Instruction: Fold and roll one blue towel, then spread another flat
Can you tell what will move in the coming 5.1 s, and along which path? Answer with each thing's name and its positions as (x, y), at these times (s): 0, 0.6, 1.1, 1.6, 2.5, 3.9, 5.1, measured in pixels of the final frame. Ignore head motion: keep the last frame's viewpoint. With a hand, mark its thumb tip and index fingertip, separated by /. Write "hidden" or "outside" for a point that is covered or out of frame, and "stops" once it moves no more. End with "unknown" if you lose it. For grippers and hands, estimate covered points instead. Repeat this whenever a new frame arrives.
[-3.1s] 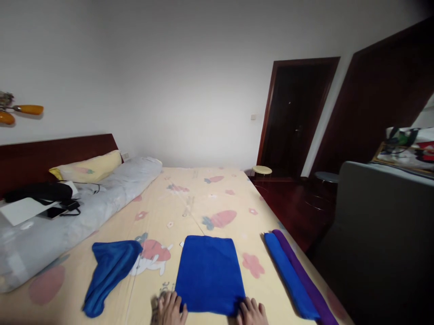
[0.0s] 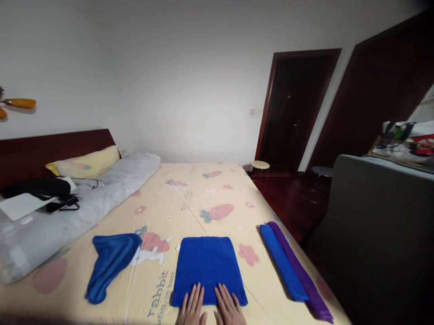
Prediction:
left hand: (198, 309)/(203, 290) (207, 306)/(210, 286) (167, 309)/(178, 290) (174, 278)/(175, 281) (180, 293)/(185, 275) (168, 303)/(178, 294) (199, 296)/(204, 272)
right hand: (217, 310)/(216, 291) (214, 305)/(211, 286) (243, 309)/(234, 293) (243, 279)/(237, 271) (232, 293)/(234, 275) (240, 292)/(236, 286) (212, 291)/(208, 273)

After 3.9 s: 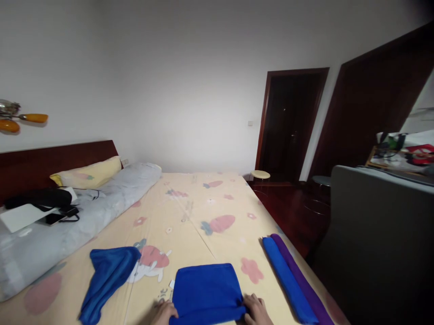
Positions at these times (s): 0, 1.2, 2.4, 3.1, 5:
royal blue towel: (207, 293) (207, 285) (208, 309) (207, 302) (229, 287)
left hand: outside/(177, 315) (200, 317)/(205, 289) outside/(175, 316) (201, 321)/(209, 293) outside/(210, 304)
right hand: (244, 313)/(239, 306) (214, 311)/(209, 291) (247, 320)/(239, 307) (215, 319)/(209, 299) (235, 260)/(231, 250)

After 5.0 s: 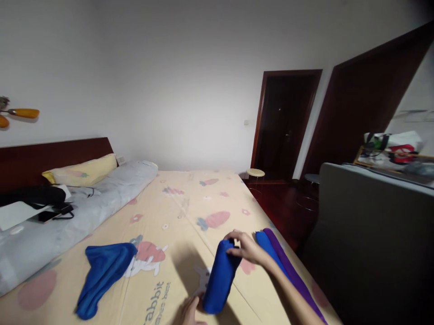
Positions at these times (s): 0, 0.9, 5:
royal blue towel: (221, 275) (281, 264) hidden
left hand: outside/(204, 295) (195, 319)/(201, 306) (116, 296)/(116, 288)
right hand: (227, 251)/(224, 242) (306, 309)/(296, 295) unknown

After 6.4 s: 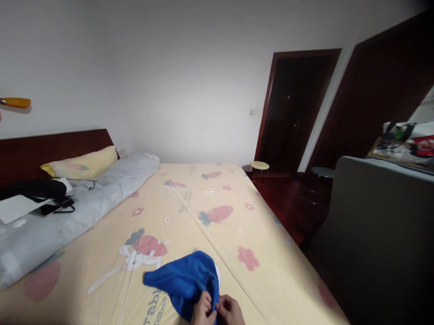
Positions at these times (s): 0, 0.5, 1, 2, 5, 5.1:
lighter blue towel: (187, 282) (186, 282) (186, 283) (182, 279) (221, 289) (221, 291)
left hand: (217, 313)/(214, 305) (217, 315)/(209, 323) (211, 307)/(212, 316) (200, 301)/(205, 298) (139, 304)/(138, 308) (136, 310)/(134, 313)
right hand: (214, 301)/(218, 307) (212, 307)/(211, 312) (212, 307)/(212, 310) (210, 300)/(208, 298) (315, 317)/outside unknown

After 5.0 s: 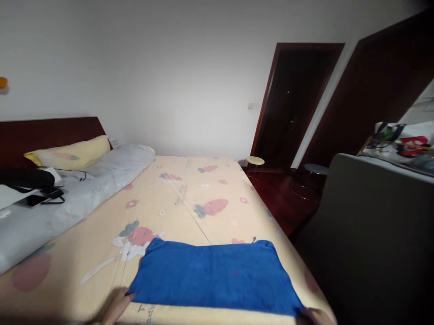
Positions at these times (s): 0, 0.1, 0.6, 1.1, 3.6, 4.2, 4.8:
lighter blue towel: (214, 277) (214, 279) (212, 274) (212, 266) (211, 257) stops
left hand: (133, 292)/(132, 296) (130, 298)/(128, 301) (147, 246)/(148, 246) (156, 239)/(156, 240) (167, 275)/(165, 260) (195, 256)/(199, 242) (161, 253)/(163, 241)

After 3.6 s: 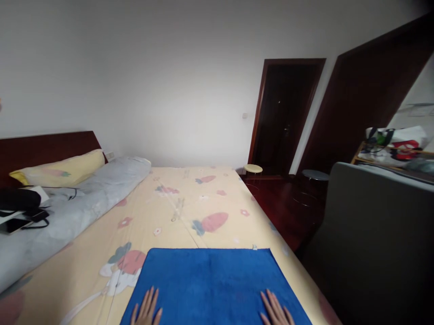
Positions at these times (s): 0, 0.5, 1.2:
left hand: (162, 310)/(160, 290) (194, 283)/(198, 266) (156, 281)/(158, 266)

